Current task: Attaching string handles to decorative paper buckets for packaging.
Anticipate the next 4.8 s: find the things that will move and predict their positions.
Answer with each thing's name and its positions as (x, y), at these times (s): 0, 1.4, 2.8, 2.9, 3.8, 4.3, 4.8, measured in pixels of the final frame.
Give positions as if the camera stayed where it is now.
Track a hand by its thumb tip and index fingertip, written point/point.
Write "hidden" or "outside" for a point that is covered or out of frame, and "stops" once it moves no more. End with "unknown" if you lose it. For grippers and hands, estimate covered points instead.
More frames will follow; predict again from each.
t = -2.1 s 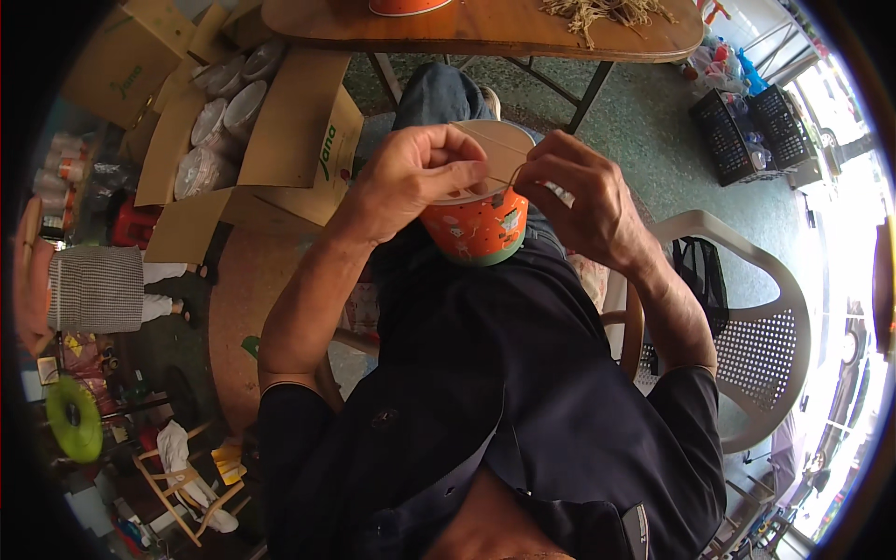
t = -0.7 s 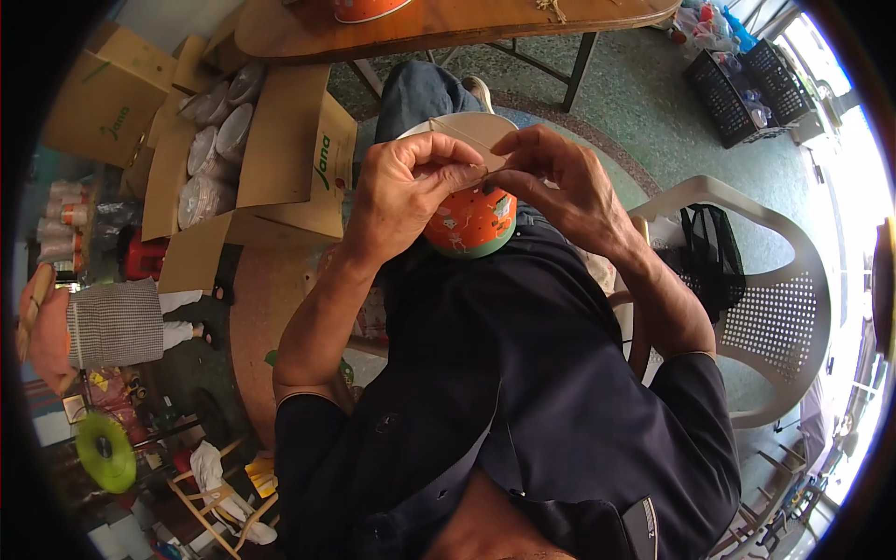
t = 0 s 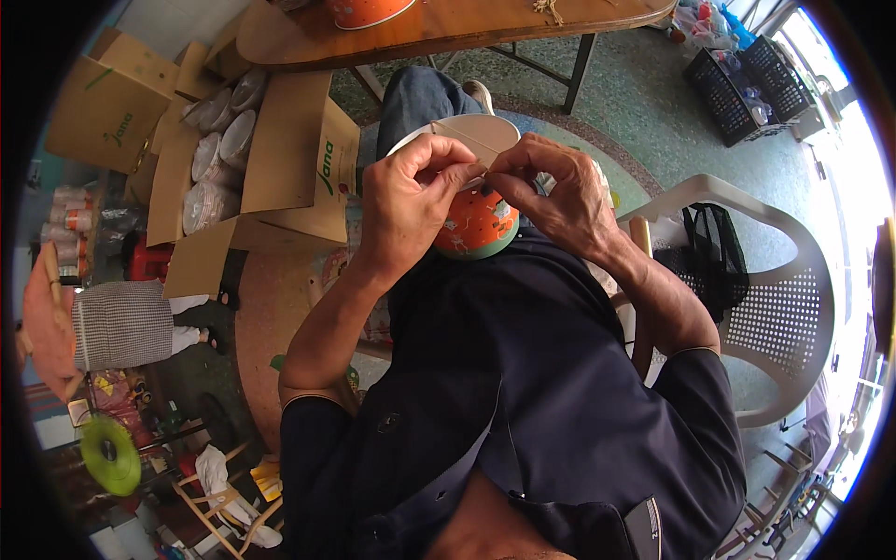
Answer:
thin tan string handle: (477, 144) (472, 146) (473, 141) (473, 140) (479, 149) (481, 161) (487, 172)
right hand: (498, 186)/(498, 176) (500, 183)/(499, 175) (508, 183)/(502, 173) (508, 182)/(502, 170) (496, 187)/(499, 175) (501, 167)/(489, 160) (503, 170)/(496, 173)

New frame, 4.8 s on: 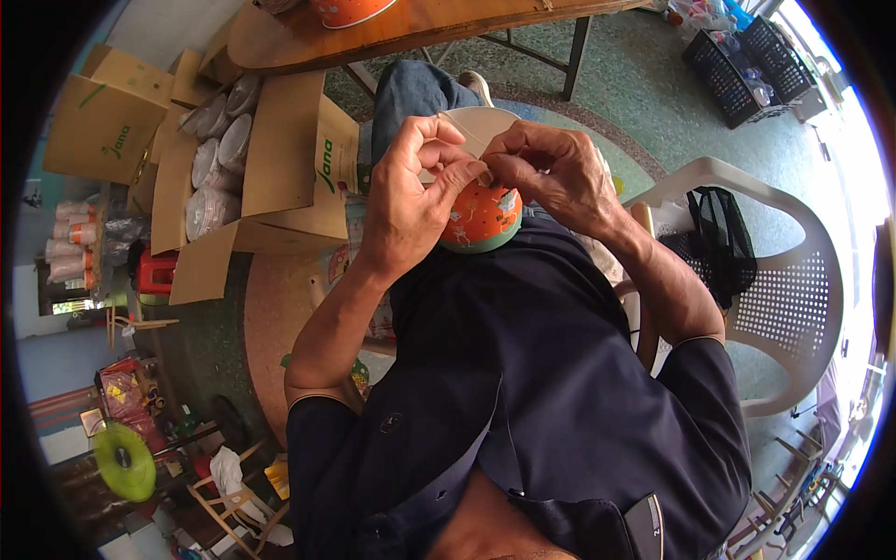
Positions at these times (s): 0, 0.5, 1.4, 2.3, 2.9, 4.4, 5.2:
thin tan string handle: (480, 164) (482, 160) (462, 133) (475, 134) stops
left hand: (483, 161)/(459, 139) (476, 157)/(457, 139) (474, 159)/(484, 140) (477, 167)/(491, 149) (482, 171)/(488, 159) (480, 163)/(467, 146) (465, 151)/(452, 129)
right hand: (495, 161)/(490, 164) (500, 154)/(485, 150) (498, 152)/(493, 161) (501, 156)/(498, 176) (498, 159)/(499, 178) (501, 174)/(500, 185) (494, 177)/(489, 173)

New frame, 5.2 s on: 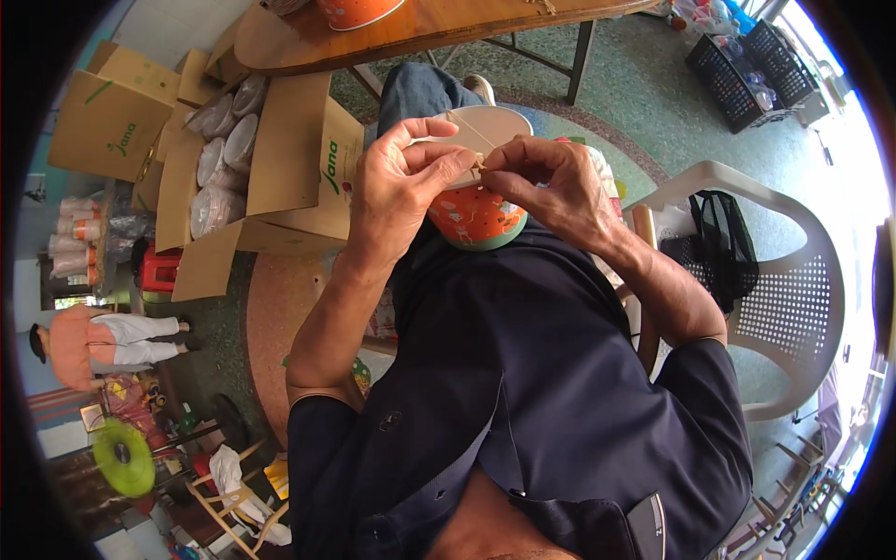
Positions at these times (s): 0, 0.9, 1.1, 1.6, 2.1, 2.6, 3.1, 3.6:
orange patterned paper bucket: (472, 182) (473, 181) (476, 177) (465, 172) (453, 188) (487, 202) (493, 196) (496, 189)
thin tan string handle: (477, 139) (481, 140) (491, 135) (472, 135) (515, 166) (513, 162) (501, 139) (521, 145)
left hand: (467, 151)/(455, 129) (469, 159)/(462, 134) (466, 162)/(473, 142) (509, 183)/(505, 171) (514, 189)/(516, 199) (506, 209)/(504, 203) (509, 188)/(512, 184) (518, 191)/(515, 184)
right hand: (496, 176)/(491, 172) (516, 156)/(510, 174) (523, 151)/(519, 169) (521, 160)/(523, 173) (531, 163)/(528, 170) (543, 168)/(525, 140) (516, 180)/(514, 147) (539, 151)/(539, 145)

